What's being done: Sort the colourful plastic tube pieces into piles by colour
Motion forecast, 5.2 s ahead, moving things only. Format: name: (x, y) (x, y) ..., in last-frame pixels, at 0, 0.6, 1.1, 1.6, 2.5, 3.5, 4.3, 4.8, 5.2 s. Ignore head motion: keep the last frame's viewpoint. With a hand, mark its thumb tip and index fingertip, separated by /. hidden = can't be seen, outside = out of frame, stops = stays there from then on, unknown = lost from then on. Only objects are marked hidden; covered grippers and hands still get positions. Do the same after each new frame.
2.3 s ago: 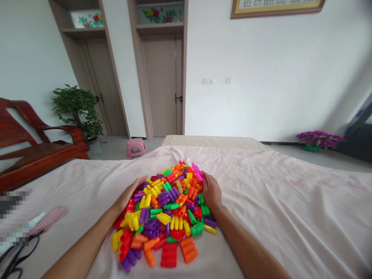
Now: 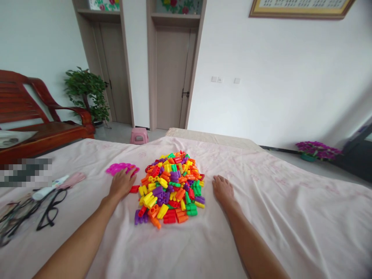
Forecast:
yellow square frame: (178, 169) (178, 169) (178, 169) (178, 169) (178, 169) (183, 164) (156, 155) (131, 163) (135, 163)
red square frame: hidden hidden hidden hidden hidden hidden (151, 148) (131, 155) (136, 157)
left hand: (135, 174)/(136, 169) (134, 175)/(133, 167) (133, 174)/(133, 167) (142, 172)/(144, 169) (152, 162)/(154, 162) (162, 162)/(162, 163) (160, 151)/(159, 150) (135, 162)/(133, 154) (164, 215)/(172, 192)
right hand: (215, 181)/(214, 177) (214, 181)/(215, 178) (206, 182)/(201, 175) (202, 169)/(200, 170) (187, 157)/(182, 158) (179, 164)/(176, 161) unknown

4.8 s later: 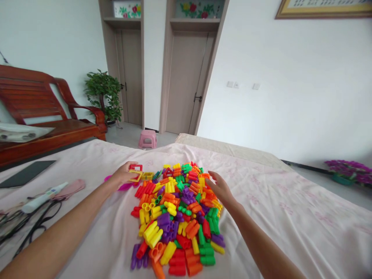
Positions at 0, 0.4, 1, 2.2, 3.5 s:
heap of colourful tube pieces: (177, 213) (177, 209) (173, 200) (172, 195) (164, 197)
yellow square frame: (135, 177) (138, 185) (138, 185) (138, 185) hidden
red square frame: (135, 167) (141, 176) (141, 176) (141, 176) hidden
purple tube piece: (218, 240) (218, 240) (218, 240) (218, 240) (228, 188)
left hand: (140, 175)/(139, 164) (170, 262)/(183, 229) (171, 212)/(176, 203) (178, 179)/(182, 173) (144, 171)/(143, 172)
right hand: (206, 179)/(207, 172) (206, 201)/(208, 188) (187, 185)/(186, 177) (212, 182)/(206, 181) (229, 190)/(226, 188)

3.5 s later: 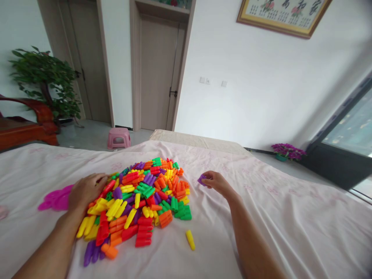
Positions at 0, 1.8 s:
right hand: (202, 182)/(200, 180) (197, 171)/(195, 168)

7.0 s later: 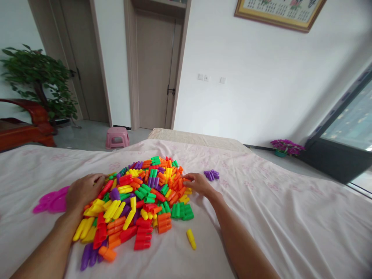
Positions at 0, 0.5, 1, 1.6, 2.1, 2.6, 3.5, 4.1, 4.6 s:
heap of colourful tube pieces: (135, 203) (135, 203) (135, 203) (135, 203) (135, 203) (135, 203) (135, 203) (135, 203) (148, 204)
green tube piece: (187, 212) (187, 212) (187, 213) (229, 174) (232, 179) stops
green tube piece: (177, 211) (177, 211) (177, 211) (177, 211) (177, 211) (188, 213) (234, 179) (237, 182) (237, 182)
left hand: (105, 177)/(106, 178) (104, 177)/(105, 178) (105, 176)/(106, 178) (105, 176)/(105, 178) (105, 177)/(105, 178) (105, 177)/(105, 178) (105, 177)/(105, 178) (108, 179)/(114, 177) (131, 169)/(140, 168)
right hand: (185, 184)/(182, 182) (184, 180)/(182, 178) (184, 209)/(178, 203) (232, 175)/(231, 177) (237, 178)/(236, 177) (188, 215)/(184, 206) (232, 179)/(239, 179) (194, 177)/(193, 171) (184, 181)/(181, 175)

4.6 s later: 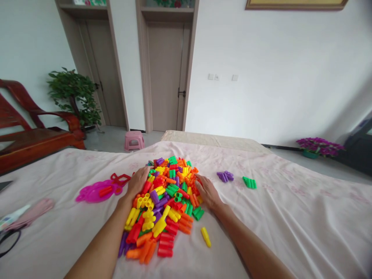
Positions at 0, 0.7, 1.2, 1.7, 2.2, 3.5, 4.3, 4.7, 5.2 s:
green tube piece: hidden (189, 200) (213, 171) (239, 177) (257, 181) stops
green tube piece: hidden hidden hidden hidden hidden (193, 209) (247, 174) stops
left hand: (148, 169)/(155, 168) (144, 179)/(145, 173) stops
right hand: (196, 182)/(193, 175) (188, 202)/(186, 192) (215, 173)/(212, 170) unknown

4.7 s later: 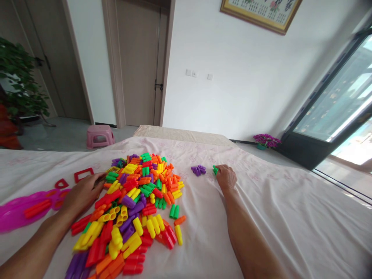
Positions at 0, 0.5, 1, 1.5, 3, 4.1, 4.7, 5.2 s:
green tube piece: hidden (160, 204) (161, 205) (165, 192) (213, 173) stops
green tube piece: (174, 212) (174, 212) (174, 212) (174, 212) (172, 208) (220, 176) (219, 179) (219, 179)
right hand: (219, 169)/(214, 167) (169, 201)/(165, 200) (163, 207)/(161, 205) (169, 187)/(164, 185) (170, 223)/(172, 209) (223, 174)/(220, 173) (176, 180)/(169, 178) (155, 196)/(150, 191)

